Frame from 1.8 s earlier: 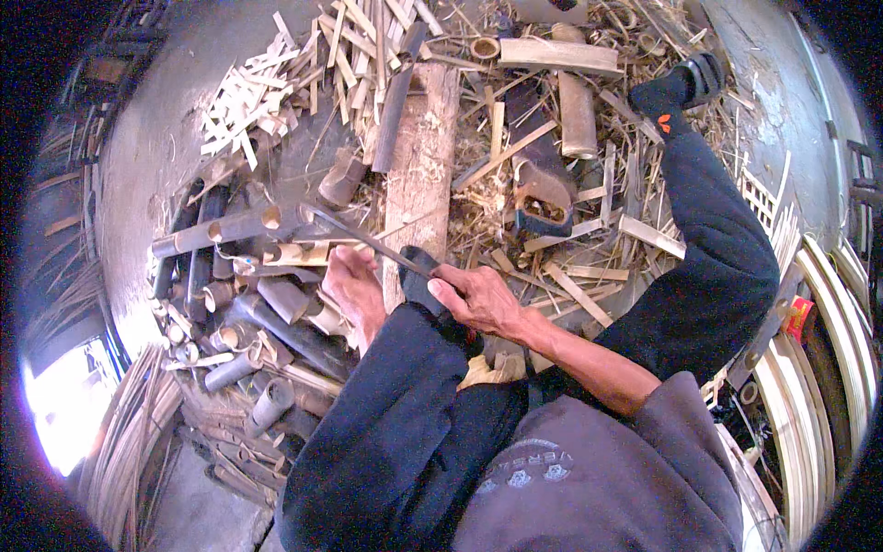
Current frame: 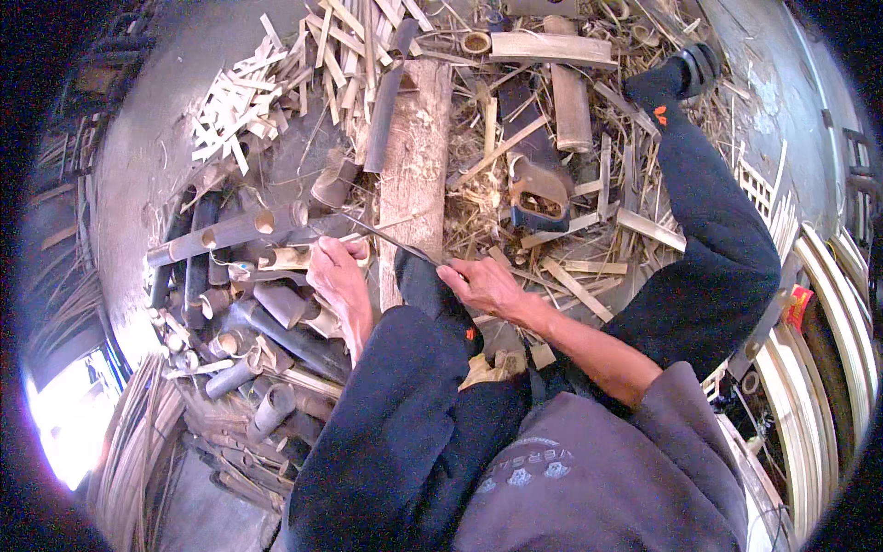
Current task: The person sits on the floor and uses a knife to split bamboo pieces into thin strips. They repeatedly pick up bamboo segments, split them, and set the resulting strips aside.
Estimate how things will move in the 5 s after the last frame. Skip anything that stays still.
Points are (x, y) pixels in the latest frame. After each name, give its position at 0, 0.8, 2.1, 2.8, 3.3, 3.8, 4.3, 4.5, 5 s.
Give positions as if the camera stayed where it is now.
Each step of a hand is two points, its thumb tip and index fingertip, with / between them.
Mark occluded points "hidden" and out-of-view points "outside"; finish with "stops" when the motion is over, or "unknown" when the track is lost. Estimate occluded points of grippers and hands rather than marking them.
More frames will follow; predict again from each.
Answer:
large knife with black handle: (397, 244) (409, 236) (422, 230) (443, 221) (459, 227) (450, 216) (391, 127) (388, 113) (387, 159)
thin bamboo strip: (386, 228) (387, 223) (378, 223) (371, 222) (344, 240) (364, 233) (411, 210) (395, 181) (388, 157)
left hand: (327, 236)/(346, 249) (323, 238)/(339, 247) (323, 237)/(345, 247) (314, 235)/(331, 234) (315, 246)/(333, 250) (315, 249)/(331, 252) (404, 225)/(378, 207) (407, 215)/(405, 197) (402, 205)/(411, 183)
right hand: (445, 265)/(456, 273) (446, 262)/(458, 268) (462, 255)/(475, 263) (475, 250)/(487, 262) (484, 231)/(478, 264) (461, 250)/(469, 263) (415, 196)/(424, 187) (418, 187)/(430, 153) (465, 160)/(456, 141)

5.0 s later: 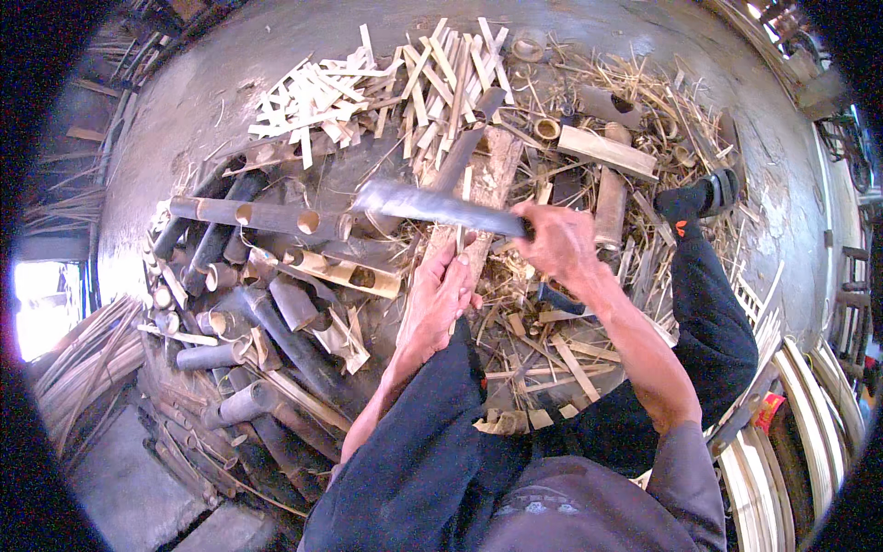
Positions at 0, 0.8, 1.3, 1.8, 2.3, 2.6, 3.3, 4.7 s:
large knife with black handle: (455, 211) (433, 236) (435, 231) (468, 166) (504, 211) (484, 240) (445, 256) (456, 258)
thin bamboo strip: (464, 210) (474, 219) (477, 252) (482, 242) (469, 245) (450, 236) (464, 235) (491, 243)
left hand: (465, 256)/(474, 239) (478, 271)/(486, 251) (481, 284)/(486, 261) (478, 299)/(486, 273) (462, 299)/(465, 280) (455, 280)/(450, 259) (463, 285)/(468, 272) (437, 244)/(421, 243)
right hand: (522, 234)/(519, 215) (507, 232)/(507, 222) (515, 240)/(512, 220) (544, 199)/(546, 182) (548, 220)/(556, 216) (503, 275)/(514, 265) (512, 266)/(513, 249) (515, 285)/(517, 285)

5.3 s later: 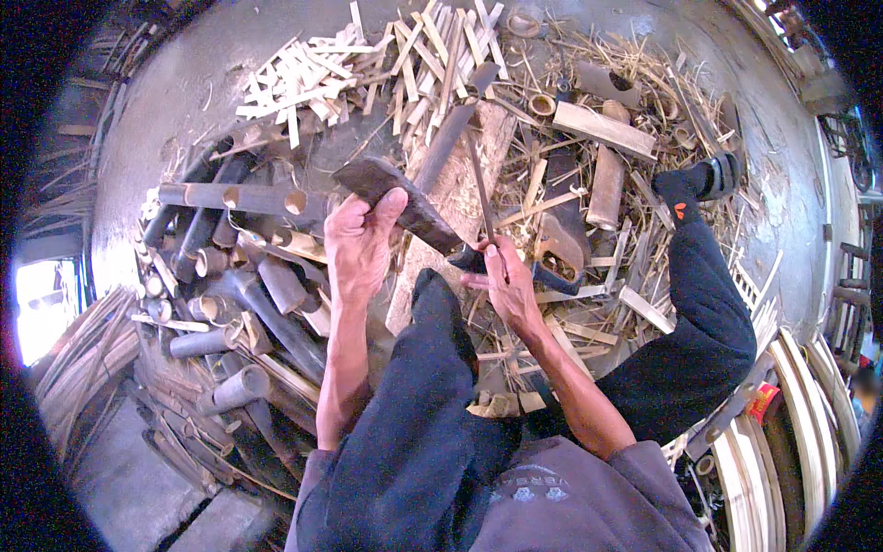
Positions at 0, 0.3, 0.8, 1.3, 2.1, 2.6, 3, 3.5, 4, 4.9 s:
large knife with black handle: (414, 214) (423, 219) (422, 214) (427, 207) (422, 201) (423, 182) (425, 183) (427, 184) (420, 186) (422, 194)
thin bamboo strip: (480, 186) (509, 182) (561, 248) (474, 219) (432, 207) (433, 181) (435, 183) (432, 187) (435, 185) (450, 241)
left hand: (396, 192)/(397, 192) (415, 205)/(402, 209) (429, 210)/(419, 205) (438, 199)/(417, 211) (428, 199)/(419, 201) (427, 190)/(430, 166) (426, 188)/(424, 167) (428, 190)/(425, 168) (419, 185)/(417, 168) (422, 197)/(415, 202)
right hand: (493, 250)/(482, 244) (519, 250)/(508, 242) (584, 250)/(581, 246) (490, 210)/(498, 200) (430, 204)/(441, 197) (435, 183)/(444, 167) (431, 178)/(441, 166) (428, 185)/(437, 174) (432, 178)/(446, 167) (449, 247)/(458, 239)

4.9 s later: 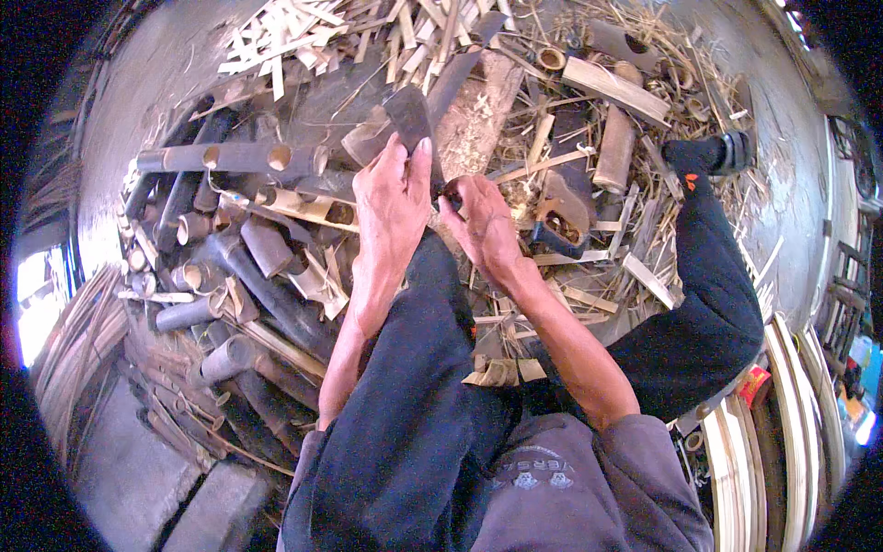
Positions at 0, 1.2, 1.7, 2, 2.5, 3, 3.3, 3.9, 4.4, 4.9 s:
large knife with black handle: (421, 142) (446, 143) (432, 147) (432, 146) (443, 149) (441, 147) (439, 150) (430, 153) (432, 151) (419, 150)
thin bamboo strip: (448, 196) hidden hidden hidden hidden hidden hidden hidden hidden (494, 203)
left hand: (421, 145)/(412, 152) (451, 153)/(441, 144) (435, 152)/(423, 158) (436, 154)/(427, 162) (452, 161)/(437, 161) (447, 161)/(436, 155) (447, 160)/(435, 164) (437, 156)/(427, 165) (444, 160)/(432, 164) (423, 156)/(414, 149)
right hand: (447, 203)/(457, 195) (449, 207)/(460, 198) (446, 204)/(461, 201) (443, 203)/(454, 200) (448, 215)/(458, 201) (445, 205)/(459, 197) (449, 209)/(461, 202) (444, 206)/(458, 204) (439, 206)/(457, 201) (495, 213)/(504, 212)

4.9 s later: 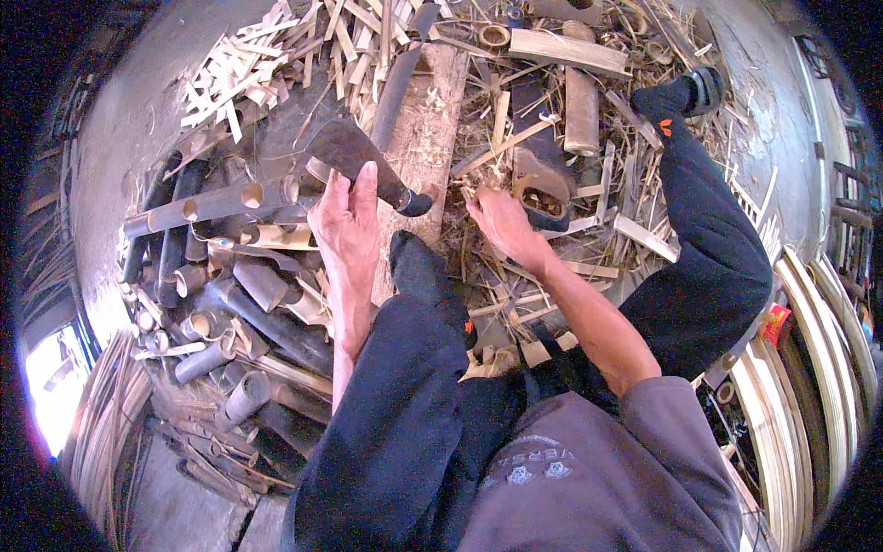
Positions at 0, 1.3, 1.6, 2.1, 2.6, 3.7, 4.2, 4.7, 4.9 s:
large knife with black handle: (366, 163) (379, 154) (366, 149) (371, 135) (348, 141) (353, 126) stops
thin bamboo strip: (466, 193) (393, 145) (367, 130) (377, 105) (392, 99) (354, 119) (349, 112) (347, 115) (356, 104)
left hand: (370, 168)/(361, 163) (380, 159)/(373, 138) (366, 154)/(365, 137) (363, 137)/(368, 127) (347, 149)/(343, 153) (352, 129)/(343, 136) (351, 130)/(347, 133) (353, 130)/(349, 132) (345, 133)/(343, 137)
right hand: (469, 204)/(479, 200) (391, 153)/(393, 120) (376, 147)/(381, 122) (379, 123)/(396, 114) (383, 122)/(399, 111) (359, 127)/(351, 97) (357, 121)/(346, 97) (353, 123)/(342, 101) (355, 121)/(351, 101)

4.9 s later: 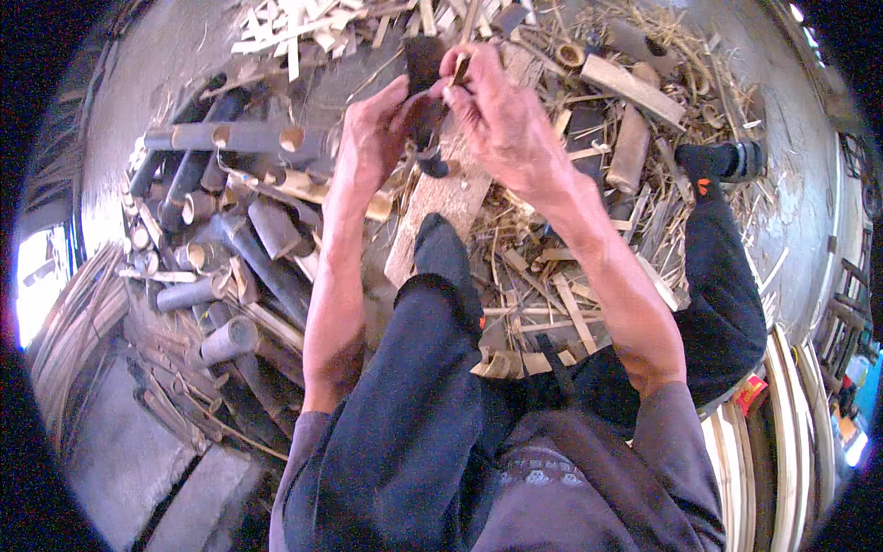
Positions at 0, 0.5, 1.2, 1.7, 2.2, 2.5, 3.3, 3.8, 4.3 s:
large knife with black handle: (425, 99) (400, 73) (436, 109) (371, 113) (316, 122) (288, 129) (383, 111) (396, 110) (412, 110)
thin bamboo strip: (454, 77) (445, 91) (432, 112) hidden hidden hidden hidden hidden hidden
wide flat bamboo slat: (658, 283) (658, 283) (658, 283) (658, 283) (658, 283) (658, 283) (631, 257) (618, 244) (570, 212)
left hand: (420, 103)/(414, 106) (430, 118)/(418, 100) (449, 149)/(441, 142) (445, 156)/(435, 154) (405, 134)/(406, 130) (312, 126)/(321, 120) (415, 136)/(421, 134) (434, 137)/(435, 137) (439, 141)/(436, 132)
right hand: (448, 93)/(450, 73) (432, 110)/(433, 58) (454, 75)/(463, 62) (462, 63)/(454, 55) (456, 137)/(487, 116) (674, 363)/(693, 344) (639, 266)/(643, 260) (641, 215)/(625, 199) (554, 258)/(580, 222)

